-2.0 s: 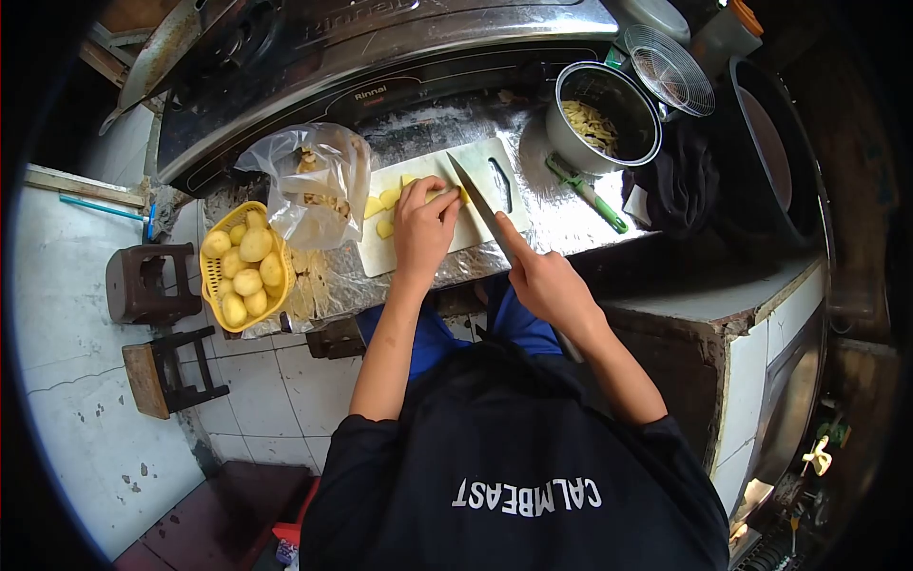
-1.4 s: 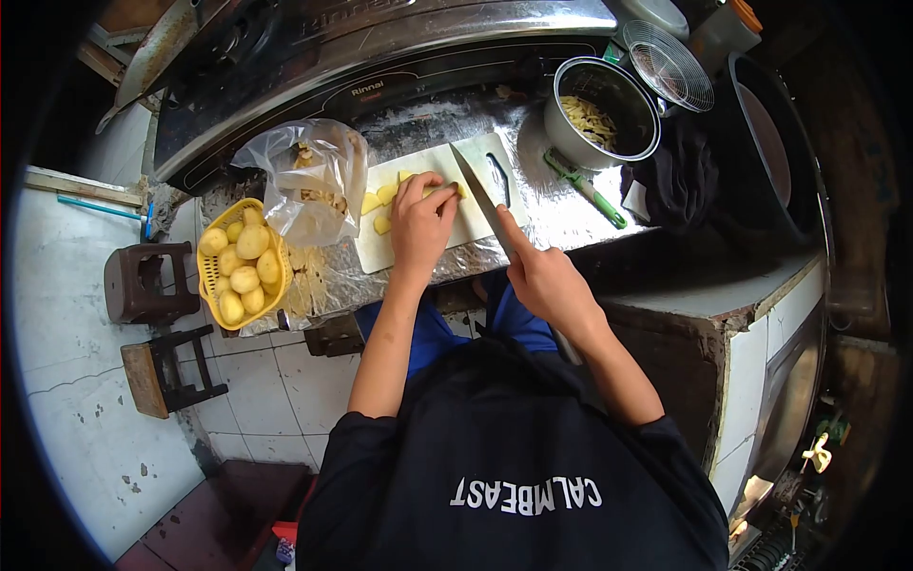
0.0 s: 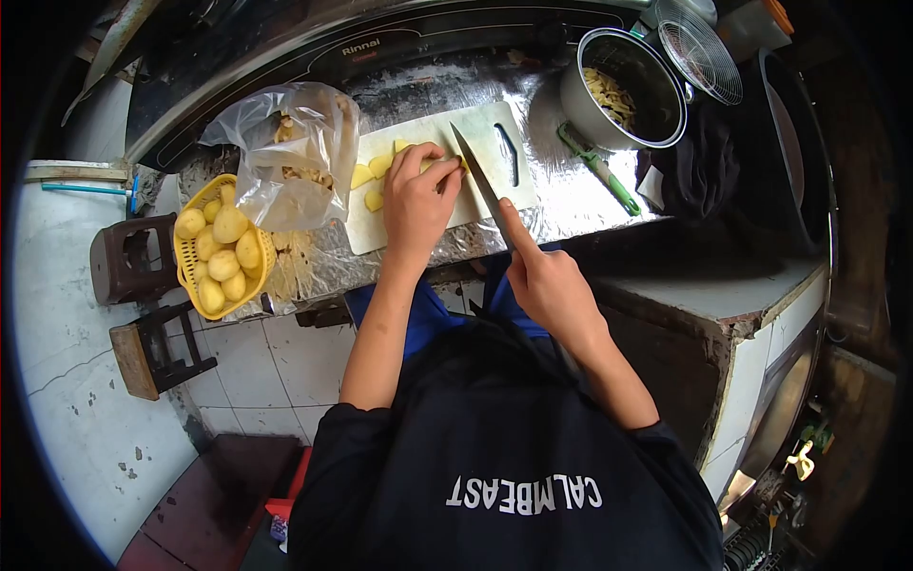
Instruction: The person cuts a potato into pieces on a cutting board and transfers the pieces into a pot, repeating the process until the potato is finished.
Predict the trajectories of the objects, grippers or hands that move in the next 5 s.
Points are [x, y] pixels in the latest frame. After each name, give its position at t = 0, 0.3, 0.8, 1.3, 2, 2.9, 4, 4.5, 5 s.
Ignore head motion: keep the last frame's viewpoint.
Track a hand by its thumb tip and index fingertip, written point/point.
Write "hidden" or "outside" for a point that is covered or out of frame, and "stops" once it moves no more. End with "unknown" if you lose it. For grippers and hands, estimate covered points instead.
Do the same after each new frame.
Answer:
large kitchen knife: [489, 194] [477, 176] [477, 175] [472, 144] [455, 140] [522, 140] [671, 124] [670, 123] [675, 136]
potato slice: [459, 164] [459, 163] [457, 164] [457, 165] [453, 164] [511, 116] [664, 123] [659, 118] hidden
left hand: [457, 173]/[453, 163] [454, 173]/[452, 163] [455, 171]/[451, 163] [451, 171]/[450, 161] [450, 172]/[448, 162] [456, 174]/[458, 164] [649, 98]/[665, 90] [641, 102]/[677, 123] [598, 55]/[642, 64]
right hand: [515, 265]/[509, 198] [502, 238]/[496, 171] [506, 238]/[494, 176] [485, 197]/[486, 134] [478, 185]/[468, 126] [542, 220]/[537, 164] [662, 176]/[661, 138] [664, 182]/[659, 145] [670, 193]/[671, 158]

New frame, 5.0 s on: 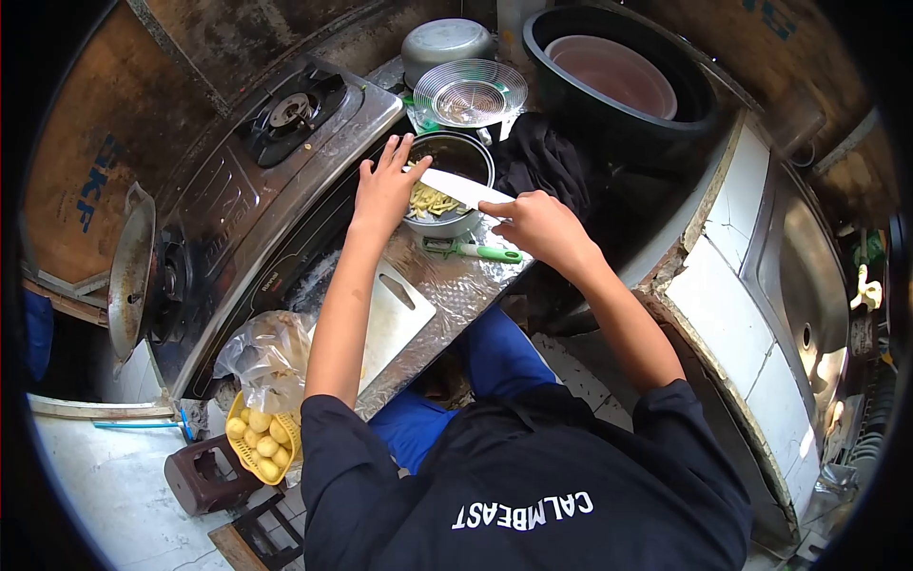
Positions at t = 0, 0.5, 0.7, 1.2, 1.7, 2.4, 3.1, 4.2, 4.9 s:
large kitchen knife: [471, 193] [504, 203] [526, 211] [441, 340] [447, 338] [389, 328] [372, 324] [358, 318] [358, 314]
potato slice: hidden hidden hidden [355, 369] [361, 357] [366, 320] stops
left hand: [396, 182]/[429, 156] [396, 182]/[422, 152] [390, 193]/[396, 168] [361, 376]/[345, 366] [366, 360]/[355, 349] [375, 327]/[358, 317] [370, 329]/[360, 321] stops
right hand: [500, 235]/[482, 210] [540, 248]/[524, 220] [559, 264]/[546, 229] [490, 365]/[467, 340] [493, 366]/[471, 340] [428, 363]/[401, 319] [408, 363]/[386, 319] [400, 353]/[370, 313] [398, 349]/[368, 304]

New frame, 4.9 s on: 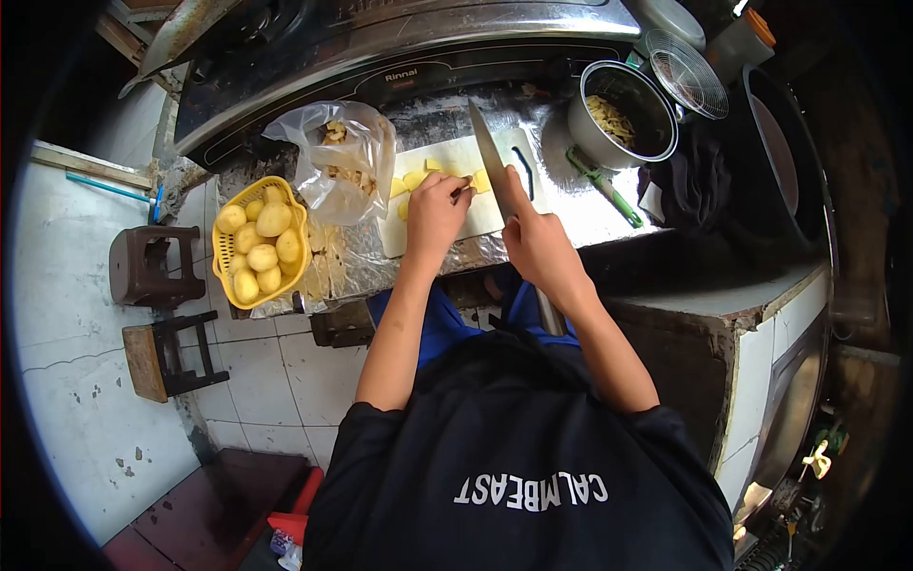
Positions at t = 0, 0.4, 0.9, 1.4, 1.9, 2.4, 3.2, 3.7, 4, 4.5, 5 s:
large kitchen knife: [495, 168] [588, 210] [598, 221] [584, 209] [579, 197] [561, 169] [569, 177] [566, 163] [570, 170] [565, 162] [567, 162]
potato slice: [479, 181] [483, 185] [483, 185] [483, 190] [543, 151] [611, 110] hidden hidden hidden hidden hidden
left hand: [471, 188]/[467, 175] [473, 195]/[487, 178] [474, 195]/[474, 182] [473, 193]/[473, 178] [468, 198]/[470, 193] [617, 98]/[613, 98] [614, 123]/[608, 114] [507, 239]/[506, 230] [623, 122]/[636, 107] [512, 264]/[515, 252] [500, 252]/[505, 238]
right hand: [510, 230]/[515, 166] [591, 259]/[602, 205] [603, 268]/[613, 215] [590, 250]/[601, 203] [586, 239]/[594, 199] [565, 211]/[577, 173] [569, 207]/[580, 186] stops

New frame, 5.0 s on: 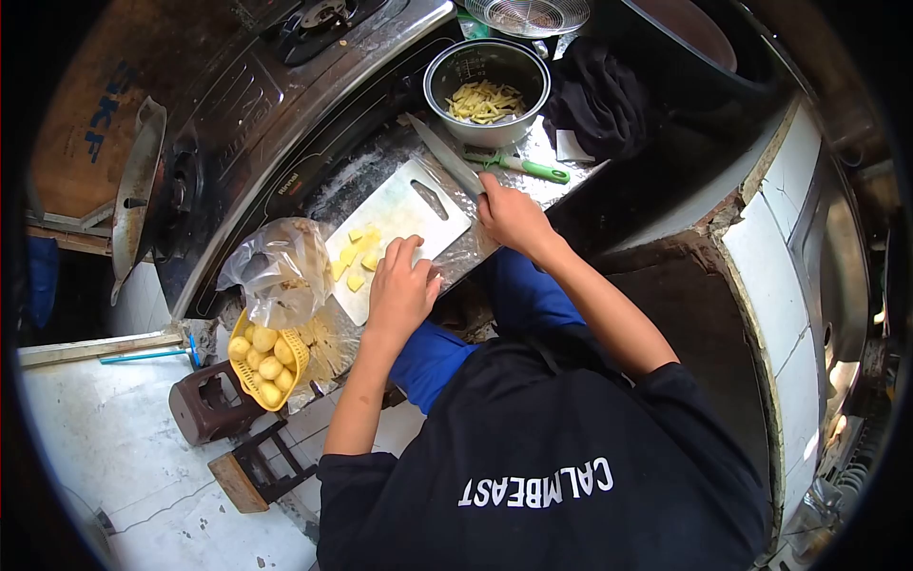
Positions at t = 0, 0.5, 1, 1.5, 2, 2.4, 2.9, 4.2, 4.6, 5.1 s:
large kitchen knife: [456, 167] [457, 165] [457, 166] [457, 168] [458, 165] [459, 167] [450, 171] [390, 222] stops
potato slice: [369, 261] [369, 261] [369, 261] [369, 261] [371, 261] [379, 259] [395, 220] [391, 223] stops
left hand: [433, 282]/[429, 269] [438, 230]/[432, 227] [374, 157]/[369, 154] [357, 263]/[351, 245] [372, 270]/[373, 254] [383, 267]/[371, 266] [394, 222]/[385, 221] [390, 230]/[384, 226] stops
right hand: [481, 200]/[484, 181] [481, 200]/[484, 182] [483, 199]/[486, 184] [481, 199]/[484, 181] [483, 198]/[485, 180] [483, 197]/[484, 179] [483, 214]/[473, 162] [432, 255]/[395, 210] stops

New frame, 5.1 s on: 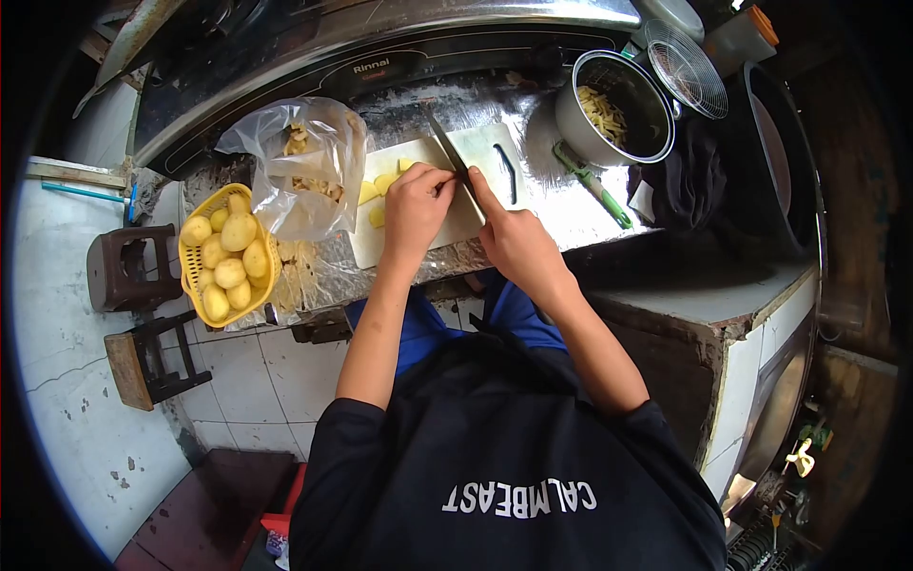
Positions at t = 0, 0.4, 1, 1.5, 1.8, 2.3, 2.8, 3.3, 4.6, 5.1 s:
large kitchen knife: [461, 168] [499, 164] [576, 201] [570, 177] [569, 173] [569, 176] [563, 173] [564, 175] [499, 201] [475, 206]
potato slice: [455, 176] [464, 175] [564, 131] [629, 92] [634, 89] hidden hidden hidden hidden hidden
potato slice: [377, 217] [377, 217] [377, 217] [377, 217] [377, 217] [377, 217] [377, 217] [426, 172] [447, 180] [449, 183]
left hand: [451, 181]/[448, 174] [456, 176]/[461, 165] [558, 135]/[556, 128] [623, 96]/[624, 86] [622, 96]/[623, 86] [610, 77]/[607, 61] [388, 196]/[385, 177] [435, 176]/[430, 168] [449, 193]/[446, 183] [448, 189]/[446, 181]
right hand: [485, 230]/[476, 168] [522, 237]/[520, 168] [578, 253]/[593, 198] [571, 227]/[588, 175] [568, 222]/[585, 172] [570, 226]/[587, 174] [569, 223]/[583, 172] [569, 224]/[583, 172] [515, 264]/[520, 198] [498, 269]/[495, 206]

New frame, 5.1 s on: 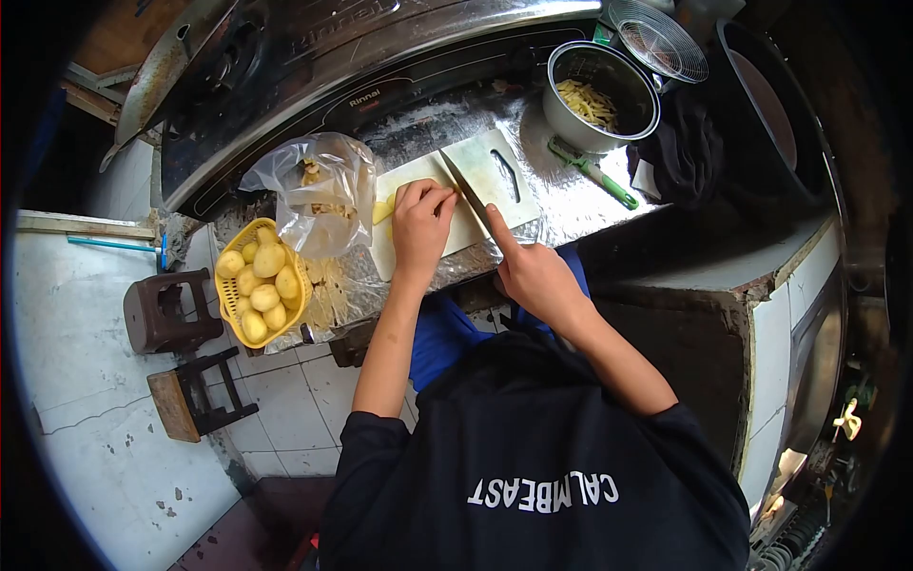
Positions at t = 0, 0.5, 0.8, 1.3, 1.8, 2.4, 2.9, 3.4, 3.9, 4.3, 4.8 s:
large kitchen knife: [478, 208] [472, 202] [468, 198] [471, 197] [473, 195] [583, 211] [598, 219] [612, 238] [617, 237] [611, 242] [565, 239]
potato slice: [456, 193] [454, 193] [454, 193] [453, 192] [454, 191] [453, 187] [455, 199] [609, 62] hidden hidden hidden
left hand: [452, 197]/[449, 190] [451, 196]/[447, 190] [451, 197]/[447, 188] [449, 197]/[447, 190] [449, 197]/[448, 189] [452, 205]/[449, 200] [456, 202]/[457, 193] [605, 67]/[605, 56] [614, 63]/[610, 56] [595, 53]/[597, 48] [390, 204]/[391, 189]

